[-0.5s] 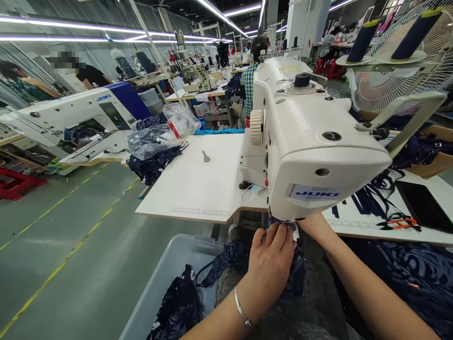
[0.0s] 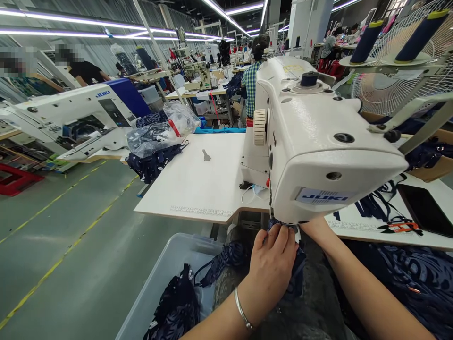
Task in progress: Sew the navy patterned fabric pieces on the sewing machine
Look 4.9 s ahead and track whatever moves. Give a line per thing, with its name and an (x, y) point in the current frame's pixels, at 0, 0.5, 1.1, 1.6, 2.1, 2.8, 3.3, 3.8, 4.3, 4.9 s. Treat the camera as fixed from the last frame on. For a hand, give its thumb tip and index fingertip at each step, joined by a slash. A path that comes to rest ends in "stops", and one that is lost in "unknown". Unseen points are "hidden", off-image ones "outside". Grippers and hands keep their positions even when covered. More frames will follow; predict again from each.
navy patterned garment with straps: (295, 264) (290, 265) (294, 266) (297, 261) (297, 262) (295, 271) (300, 290) (295, 258) (297, 261) (297, 255)
left hand: (294, 244)/(295, 230) (289, 244)/(289, 231) (293, 246)/(294, 233) (294, 242)/(295, 228) (294, 244)/(293, 229) (293, 249)/(294, 232) (294, 273)/(286, 280) (288, 256)/(299, 241) (290, 253)/(302, 242) (291, 245)/(293, 231)

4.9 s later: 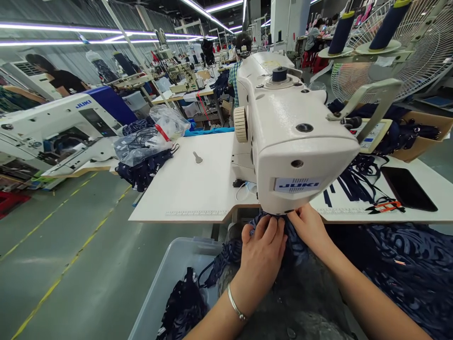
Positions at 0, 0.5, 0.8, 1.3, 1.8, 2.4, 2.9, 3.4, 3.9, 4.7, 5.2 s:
navy patterned garment with straps: (289, 244) (292, 243) (290, 243) (296, 238) (289, 243) (266, 232) (275, 229) (267, 228) (263, 228) (260, 230) (259, 231)
left hand: (282, 236)/(284, 221) (284, 236)/(286, 221) (284, 235)/(282, 221) (318, 275)/(285, 223) (270, 253)/(278, 228) (243, 235)/(251, 215) (271, 242)/(280, 232) (268, 240)/(283, 228) (267, 239)/(282, 225) stops
right hand: (288, 206)/(293, 210) (286, 206)/(290, 209) (289, 207)/(290, 210) (317, 235)/(323, 234) (337, 240)/(352, 250) (289, 219)/(289, 219) (294, 222)/(290, 216) (290, 215)/(277, 205) (289, 214)/(276, 209) (288, 213)/(286, 223) (286, 213)/(290, 227)

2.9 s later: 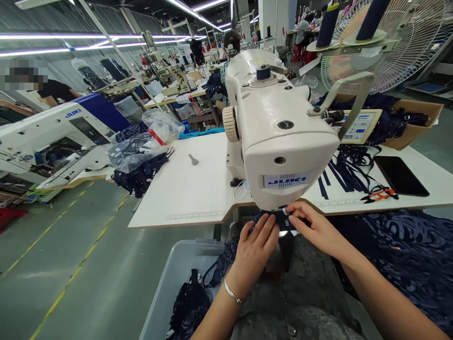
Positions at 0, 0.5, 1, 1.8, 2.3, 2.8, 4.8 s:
navy patterned garment with straps: (273, 225) (265, 225) (261, 225) (258, 228) (257, 228) (257, 228) (233, 271)
left hand: (269, 239)/(278, 227) (266, 237)/(280, 224) (265, 236)/(278, 221) (268, 237)/(278, 221) (265, 239)/(275, 221) (265, 237)/(276, 221) (158, 255)/(159, 262)
right hand: (291, 217)/(287, 212) (286, 211)/(273, 201) (285, 210)/(272, 206) (284, 209)/(283, 219) (282, 209)/(287, 222) (283, 209)/(280, 215) unknown

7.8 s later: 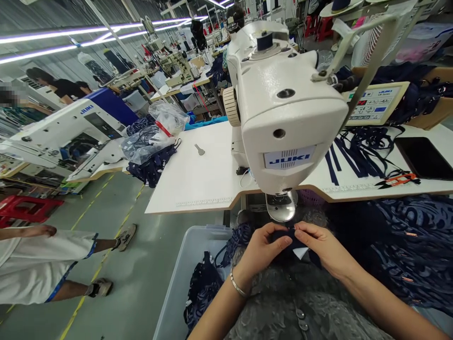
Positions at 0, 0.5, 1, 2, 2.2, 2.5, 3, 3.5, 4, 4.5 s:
navy patterned garment with straps: (283, 242) (279, 242) (274, 239) (274, 234) (272, 233) (271, 233) (270, 234) (267, 234) (277, 221) (278, 215)
left hand: (290, 237)/(289, 233) (290, 242)/(287, 248) (291, 240)/(292, 237) (298, 245)/(299, 243) (297, 248)/(298, 243) (298, 249)/(299, 240) (297, 246)/(300, 243) (294, 239)/(295, 242) (276, 215)/(278, 206) (280, 229)/(291, 218)
right hand: (293, 232)/(289, 233) (292, 232)/(290, 234) (296, 229)/(293, 231) (303, 242)/(304, 244) (306, 247)/(308, 251) (308, 248)/(309, 253) (306, 247)/(307, 250) (300, 237)/(301, 241) (287, 209)/(285, 210) (289, 196)/(291, 197)

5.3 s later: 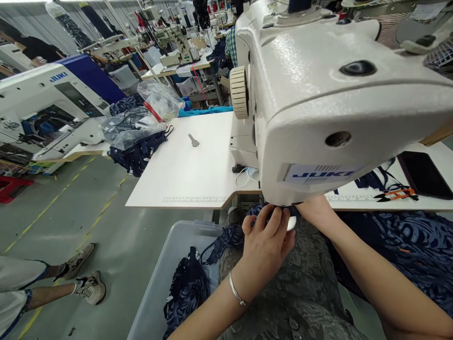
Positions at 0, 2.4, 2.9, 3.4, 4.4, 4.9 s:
navy patterned garment with straps: (265, 223) (273, 239) (252, 239) (232, 244) hidden hidden
navy patterned garment with straps: hidden hidden hidden hidden (279, 259) (287, 265)
left hand: (290, 230)/(289, 212) (273, 244)/(263, 223) (228, 239)/(223, 231) (224, 250)/(223, 244) (269, 245)/(278, 245) (290, 251)/(283, 271)

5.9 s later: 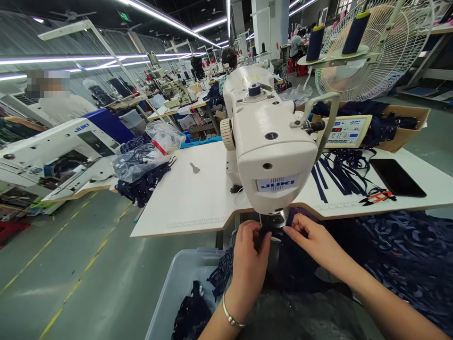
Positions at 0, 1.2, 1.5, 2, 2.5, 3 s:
left hand: (267, 235)/(264, 231) (276, 244)/(277, 224) (276, 243)/(278, 224) (277, 244)/(276, 224) (276, 244)/(275, 225) (277, 242)/(276, 228)
right hand: (286, 228)/(298, 236) (282, 214)/(276, 215) (282, 214)/(280, 219) (281, 214)/(281, 223) (283, 214)/(285, 221) (301, 235)/(302, 239)

